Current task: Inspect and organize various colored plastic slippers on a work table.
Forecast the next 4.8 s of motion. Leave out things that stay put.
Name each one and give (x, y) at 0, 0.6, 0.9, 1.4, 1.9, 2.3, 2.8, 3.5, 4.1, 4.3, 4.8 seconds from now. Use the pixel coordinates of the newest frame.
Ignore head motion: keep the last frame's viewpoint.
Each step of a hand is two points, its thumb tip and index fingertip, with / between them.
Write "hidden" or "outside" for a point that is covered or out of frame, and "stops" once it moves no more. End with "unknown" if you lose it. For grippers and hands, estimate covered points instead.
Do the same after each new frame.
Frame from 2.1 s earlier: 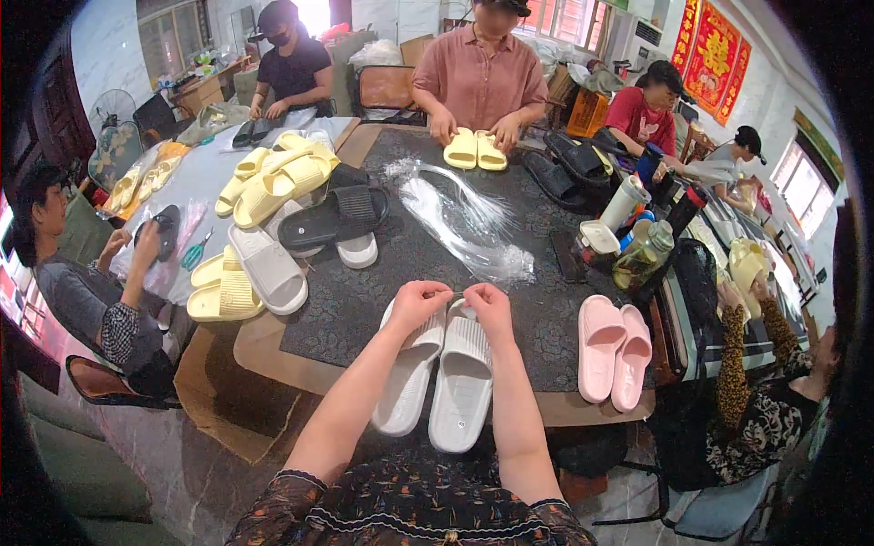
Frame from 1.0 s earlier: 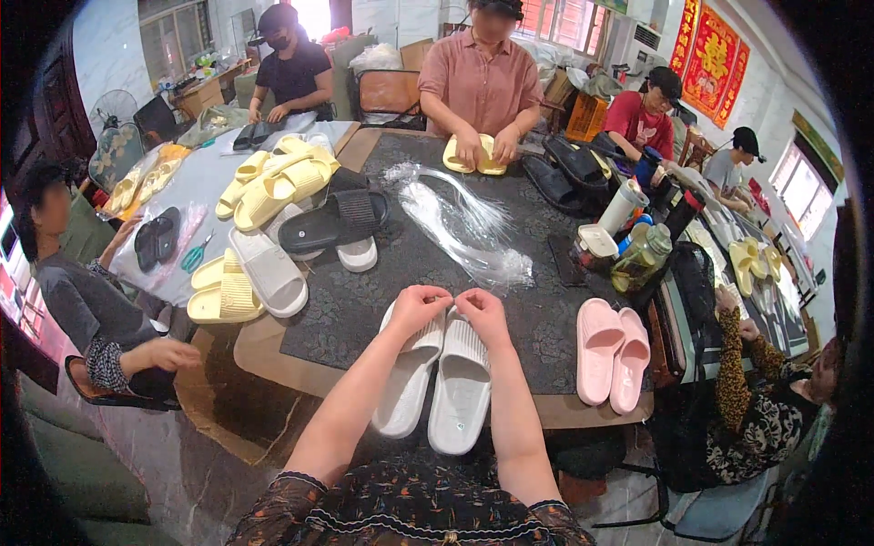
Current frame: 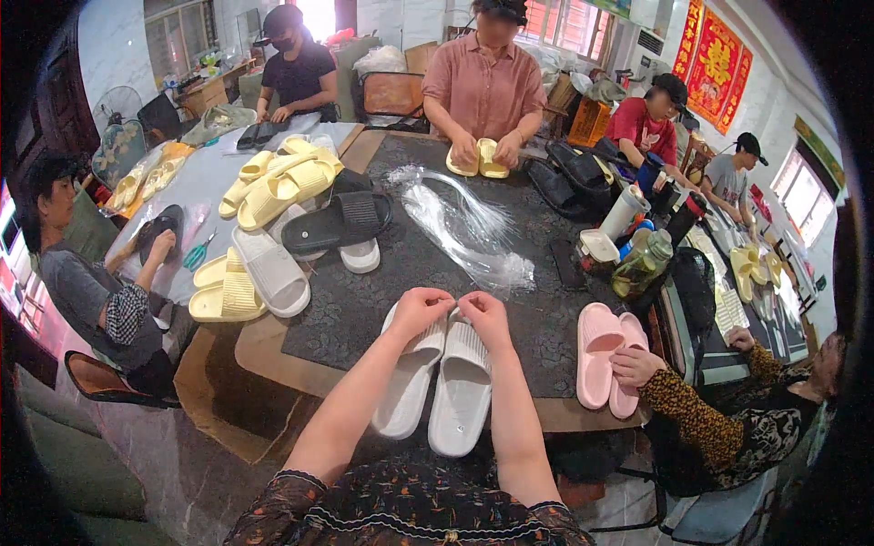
white slipper: (408, 374) (408, 374) (408, 374) (408, 374) (408, 374) (410, 362) (409, 361) (499, 372) (581, 341) stops
white slipper: (460, 381) (460, 381) (460, 381) (460, 381) (465, 366) (465, 368) (466, 368) (550, 380) (621, 355) (614, 365) (614, 365)
black slipper: (337, 224) (337, 224) (337, 224) (337, 224) (337, 224) (337, 224) (382, 203) (391, 238) (464, 355) (464, 363) (476, 365)
black slipper: (347, 186) (347, 186) (347, 186) (347, 186) (347, 186) (347, 186) (362, 193) (346, 261) (397, 347) (408, 324) (427, 369)
left hand: (450, 304)/(449, 300) (450, 303)/(449, 299) (449, 303)/(448, 300) (443, 293)/(441, 292) (438, 286)/(437, 286) (396, 241)/(377, 228) (373, 196)/(377, 194) (385, 327)/(382, 238) (494, 391)/(485, 342) (445, 353)/(443, 327) (416, 359)/(416, 318)
right hand: (461, 303)/(461, 303) (465, 300)/(465, 301) (466, 300)/(465, 301) (479, 292)/(483, 287) (428, 377)/(455, 374) (432, 361)/(451, 372) (430, 362)/(449, 366) (527, 379)/(541, 386) (596, 348)/(611, 345) (531, 357)/(552, 339) (493, 344)/(485, 318)

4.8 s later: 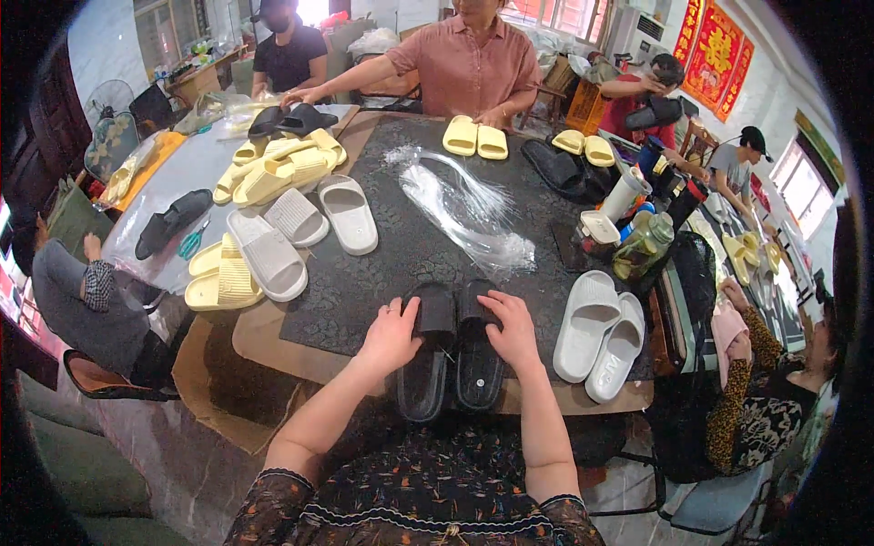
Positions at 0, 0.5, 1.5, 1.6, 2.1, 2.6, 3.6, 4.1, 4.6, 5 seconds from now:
left hand: (416, 341)/(416, 299) (437, 359)/(439, 352) (457, 304)/(455, 299) stops
right hand: (494, 325)/(485, 298) (492, 326)/(487, 298) (472, 301)/(474, 299) (473, 301)/(476, 299) stops

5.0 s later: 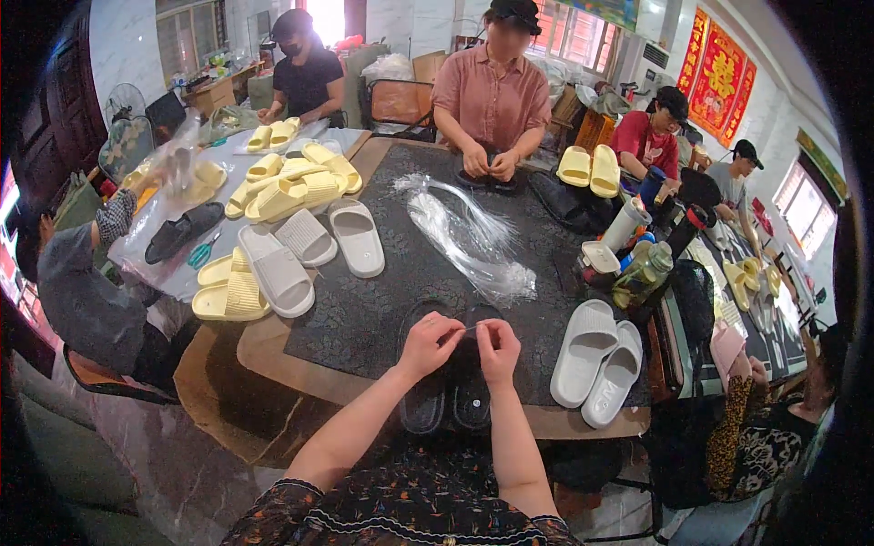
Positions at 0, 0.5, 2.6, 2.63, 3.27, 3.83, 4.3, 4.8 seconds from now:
left hand: (461, 333)/(460, 329) (462, 332)/(460, 329) (461, 333)/(460, 329) (461, 333)/(459, 328) (460, 331)/(459, 328) (456, 324)/(455, 319) (439, 324)/(436, 314) (292, 260)/(264, 239)
right hand: (480, 328)/(481, 327) (479, 327)/(480, 327) (477, 328)/(478, 328) (475, 329)/(476, 328) (485, 325)/(487, 323) (448, 372)/(473, 361) (449, 362)/(467, 361) (448, 362)/(467, 360)

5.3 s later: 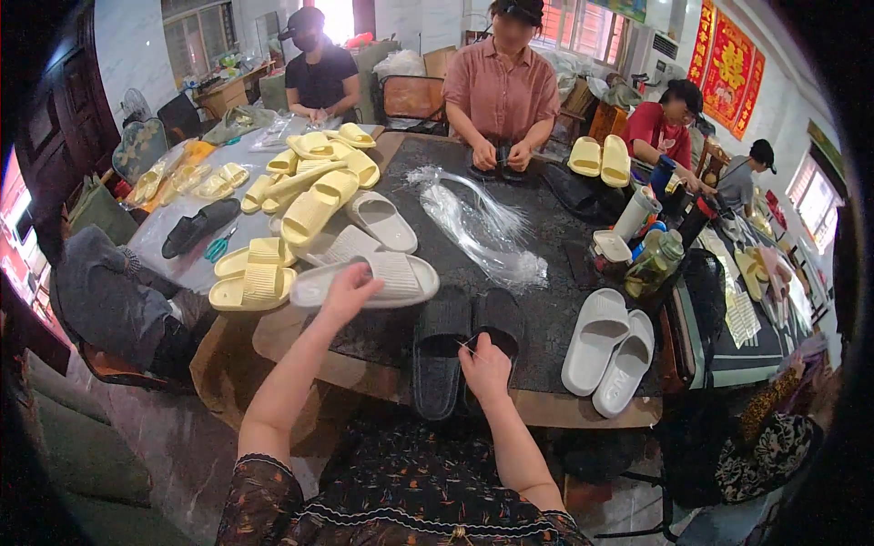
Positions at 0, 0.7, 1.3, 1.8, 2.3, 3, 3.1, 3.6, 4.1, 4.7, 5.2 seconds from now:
black slipper: (496, 344) (608, 339) (651, 336) stops
black slipper: (440, 351) (549, 351) (619, 326) (620, 333) stops
light grey ribbed slipper: (363, 283) (426, 350) (426, 350) (453, 383) (446, 387) (366, 295) (369, 289) (361, 292) (420, 340) (424, 356) (425, 356)
light grey ribbed slipper: (341, 247) (397, 290) (396, 293) (410, 333) (410, 333) (412, 335) (412, 335) (433, 346) (477, 354) (478, 366) (477, 365)
left hand: (379, 284)/(375, 271) (381, 315)/(374, 283) (397, 329)/(388, 302) (455, 396)/(450, 359) (460, 423)/(484, 396) (369, 296)/(342, 276) (393, 317)/(362, 270) (372, 338)/(365, 286) (400, 348)/(408, 325) (443, 310)/(447, 294) (466, 297)/(463, 297)
right hand: (463, 349)/(480, 347) (577, 357)/(588, 361) (628, 343)/(653, 330) (507, 365)/(523, 346) (508, 357)/(515, 346) (435, 341)/(452, 316) (426, 342)/(448, 312) (457, 341)/(461, 316) (506, 341)/(507, 320) (501, 355)/(503, 334) (494, 324)/(498, 316)

